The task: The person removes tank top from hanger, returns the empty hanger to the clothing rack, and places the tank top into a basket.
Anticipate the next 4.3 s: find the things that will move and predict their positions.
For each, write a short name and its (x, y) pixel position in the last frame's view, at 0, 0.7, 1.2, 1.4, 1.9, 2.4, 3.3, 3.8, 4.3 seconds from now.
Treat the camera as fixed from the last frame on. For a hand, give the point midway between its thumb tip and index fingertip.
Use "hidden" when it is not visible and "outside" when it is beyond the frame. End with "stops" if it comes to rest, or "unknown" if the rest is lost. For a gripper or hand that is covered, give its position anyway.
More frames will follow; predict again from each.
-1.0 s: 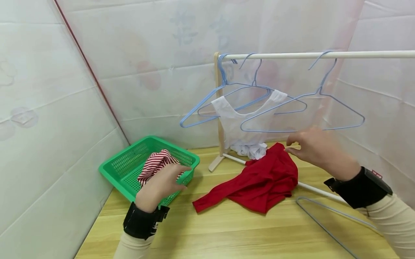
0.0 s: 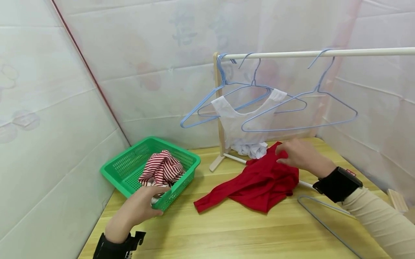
red long-sleeved shirt: (265, 180) (263, 181) (263, 181) (263, 182) (264, 181) (263, 181) (255, 178) (243, 175) (226, 165)
right hand: (282, 161) (273, 173) (273, 176) (273, 174) (276, 171) (279, 163) (268, 160) (254, 157) (236, 144)

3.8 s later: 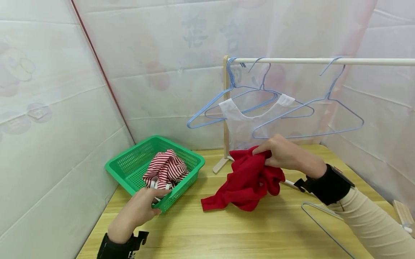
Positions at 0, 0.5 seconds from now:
red long-sleeved shirt: (250, 178) (234, 167)
right hand: (260, 161) (243, 146)

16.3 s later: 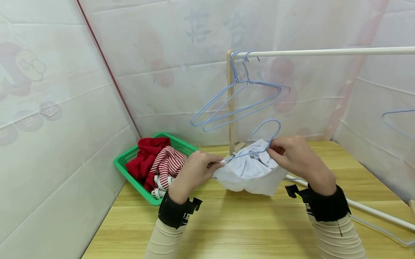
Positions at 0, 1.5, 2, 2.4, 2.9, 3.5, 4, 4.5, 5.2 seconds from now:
blue wire hanger: (267, 159) (279, 154) (281, 154) (282, 153) (276, 153) (269, 153) (267, 151) (267, 148) (265, 145)
left hand: (227, 165) (217, 163) (212, 165) (209, 167) (216, 168) (224, 172) (226, 174) (227, 175) (229, 178)
right hand: (273, 154) (290, 147) (294, 146) (295, 144) (290, 143) (284, 143) (281, 143) (282, 140) (282, 136)

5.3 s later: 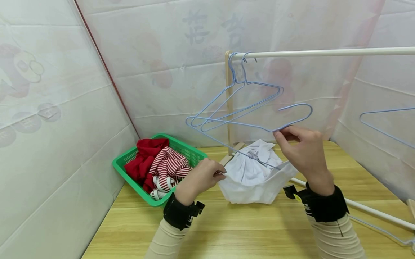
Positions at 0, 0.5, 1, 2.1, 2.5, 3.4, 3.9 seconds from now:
blue wire hanger: (264, 144) (267, 141) (271, 142) (276, 142) (285, 139) (294, 128) (301, 124)
left hand: (229, 178) (229, 179) (228, 179) (222, 180) (216, 183) (188, 192) (173, 199)
right hand: (282, 135) (284, 132) (287, 131) (292, 129) (299, 124) (312, 110) (319, 105)

